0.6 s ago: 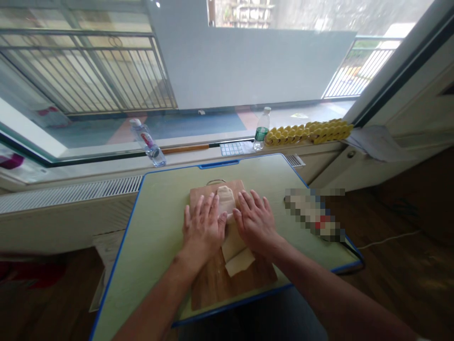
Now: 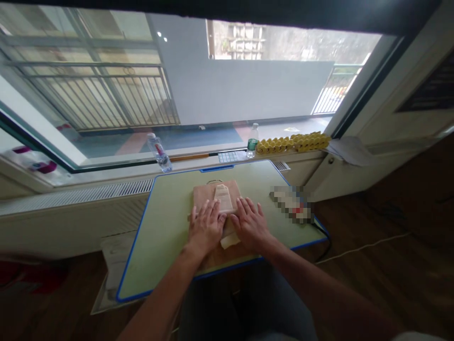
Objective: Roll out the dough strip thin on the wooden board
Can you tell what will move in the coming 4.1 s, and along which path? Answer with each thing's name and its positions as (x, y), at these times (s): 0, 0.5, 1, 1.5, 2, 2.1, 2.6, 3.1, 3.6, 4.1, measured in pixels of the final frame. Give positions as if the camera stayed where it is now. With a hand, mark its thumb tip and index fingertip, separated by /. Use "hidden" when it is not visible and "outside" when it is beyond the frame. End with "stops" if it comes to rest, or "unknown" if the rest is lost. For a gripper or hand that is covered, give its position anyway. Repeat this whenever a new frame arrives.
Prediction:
wooden rolling pin: (227, 215) (231, 214) (220, 210) (228, 217) (226, 209) (224, 206) (224, 207) (234, 229) (234, 220) (235, 227)
pale dough strip: (226, 216) (226, 216) (229, 219) (235, 229) (234, 225) stops
left hand: (223, 215)/(221, 202) (215, 222)/(215, 215) (208, 228)/(205, 219) (217, 232)/(214, 223) (215, 226)/(212, 216) (212, 224)/(210, 214) (213, 221)/(212, 213) (228, 232)/(227, 227) (222, 209)/(223, 197) (225, 220)/(225, 204)
right hand: (232, 214)/(236, 200) (243, 237)/(240, 220) (241, 239)/(236, 234) (250, 248)/(243, 244) (251, 236)/(245, 230) (249, 228)/(243, 223) (250, 245)/(246, 244) (249, 218)/(247, 216) (248, 204)/(245, 199) (249, 220)/(249, 210)

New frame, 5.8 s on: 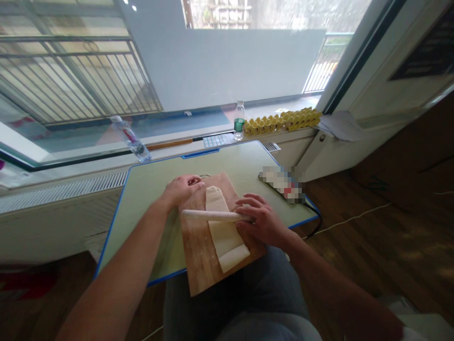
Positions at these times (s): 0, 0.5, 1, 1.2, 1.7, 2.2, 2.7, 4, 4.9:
wooden rolling pin: (216, 216) (222, 218) (207, 223) (215, 221) (216, 224) (218, 226) (215, 215) stops
left hand: (205, 184)/(202, 182) (210, 192)/(206, 188) (203, 187)/(202, 185) (198, 194)/(198, 193) (200, 220)/(199, 207) (201, 223)/(199, 205) (199, 206)/(196, 191) (197, 199)/(197, 186) (200, 202)/(199, 189)
right hand: (237, 223)/(233, 214) (242, 227)/(239, 218) (231, 231)/(229, 221) (235, 225)/(231, 217) (227, 204)/(225, 195) (232, 209)/(230, 195) (227, 197)/(225, 180) (223, 190)/(221, 177) (221, 195)/(219, 179)

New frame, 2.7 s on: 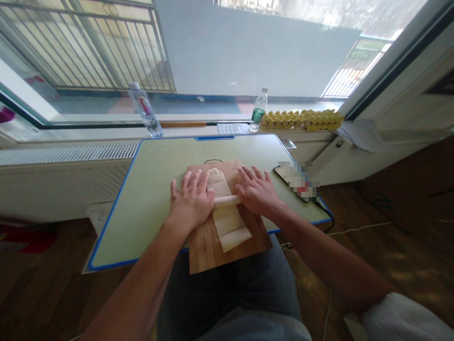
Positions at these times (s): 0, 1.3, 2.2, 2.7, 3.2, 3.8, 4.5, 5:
wooden rolling pin: (224, 201) (222, 201) (222, 203) (221, 199) (220, 193) stops
left hand: (210, 189)/(207, 173) (209, 182)/(209, 169) (212, 185)/(211, 172) (210, 181)/(210, 170) (207, 173)/(206, 165) (208, 174)/(205, 166) (209, 170)/(205, 162) (210, 174)/(208, 165)
right hand: (238, 184)/(238, 168) (235, 177)/(234, 164) (233, 182)/(232, 166) (229, 178)/(232, 164) (226, 172)/(232, 160) (224, 169)/(231, 159) (222, 169)/(230, 157) (223, 173)/(227, 160)

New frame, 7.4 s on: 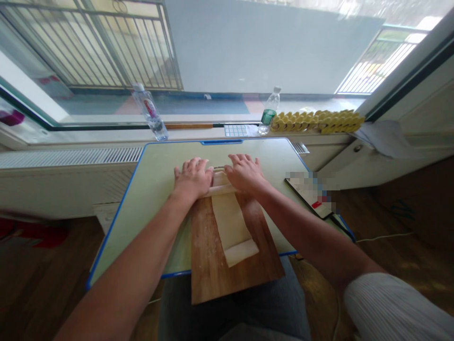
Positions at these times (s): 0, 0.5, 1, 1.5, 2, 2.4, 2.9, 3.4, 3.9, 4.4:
wooden rolling pin: (221, 189) (220, 195) (220, 187) (223, 192) (220, 184) (224, 191) (228, 209) (227, 213) (226, 201) (228, 213)
left hand: (211, 168)/(208, 161) (213, 177)/(211, 168) (210, 165)/(208, 164) (213, 175)/(211, 171) (215, 167)/(211, 161) (217, 178)/(212, 167) (225, 217)/(220, 198) (216, 202)/(213, 183) unknown
right hand: (228, 165)/(229, 156) (227, 175)/(228, 163) (225, 162)/(228, 156) (228, 176)/(237, 170) (223, 164)/(230, 158) (230, 175)/(236, 164) (243, 204)/(242, 195) (240, 200)/(239, 183) (237, 182)/(240, 165) (240, 199)/(243, 183)

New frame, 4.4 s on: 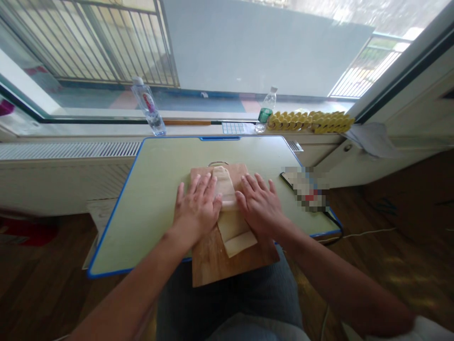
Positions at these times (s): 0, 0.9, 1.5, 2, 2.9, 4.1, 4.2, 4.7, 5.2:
wooden rolling pin: (227, 206) (227, 196) (227, 189) (226, 184) (230, 210) (224, 214) (227, 219) (227, 219) (228, 215)
left hand: (220, 195)/(217, 178) (223, 180)/(219, 166) (223, 167)/(219, 157) (219, 160)/(216, 155) (228, 216)/(224, 202) (214, 205)/(212, 189) (217, 215)/(215, 196) (218, 213)/(215, 194) (215, 209)/(214, 188)
right hand: (239, 192)/(242, 177) (238, 182)/(241, 166) (238, 169)/(241, 159) (236, 164)/(239, 155) (243, 199)/(244, 184) (232, 195)/(231, 176) (236, 202)/(234, 183) (234, 201)/(233, 183) (234, 193)/(231, 178)

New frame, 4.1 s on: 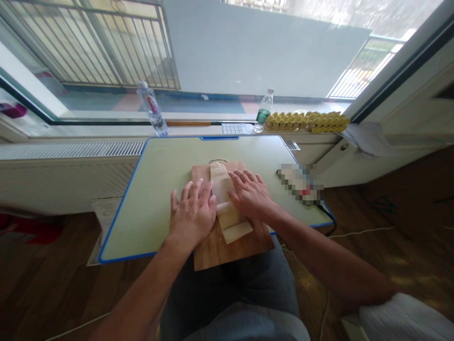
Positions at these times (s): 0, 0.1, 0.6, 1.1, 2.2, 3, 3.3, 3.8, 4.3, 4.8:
wooden rolling pin: (223, 207) (225, 212) (226, 211) (226, 208) (223, 206) (222, 201) (223, 200) (222, 187) stops
left hand: (213, 199)/(211, 184) (216, 207)/(214, 190) (217, 206)/(214, 188) (214, 202)/(213, 183) (213, 193)/(210, 179) (212, 188)/(208, 176) (213, 192)/(207, 180) (211, 172)/(210, 166) (215, 179)/(211, 168) (215, 180)/(209, 169)
right hand: (230, 190)/(229, 172) (233, 196)/(232, 179) (232, 195)/(231, 179) (232, 188)/(229, 174) (227, 186)/(228, 169) (224, 179)/(229, 167) (230, 183)/(233, 174) (222, 162)/(228, 157) (226, 170)/(231, 162) (229, 174)/(231, 166)

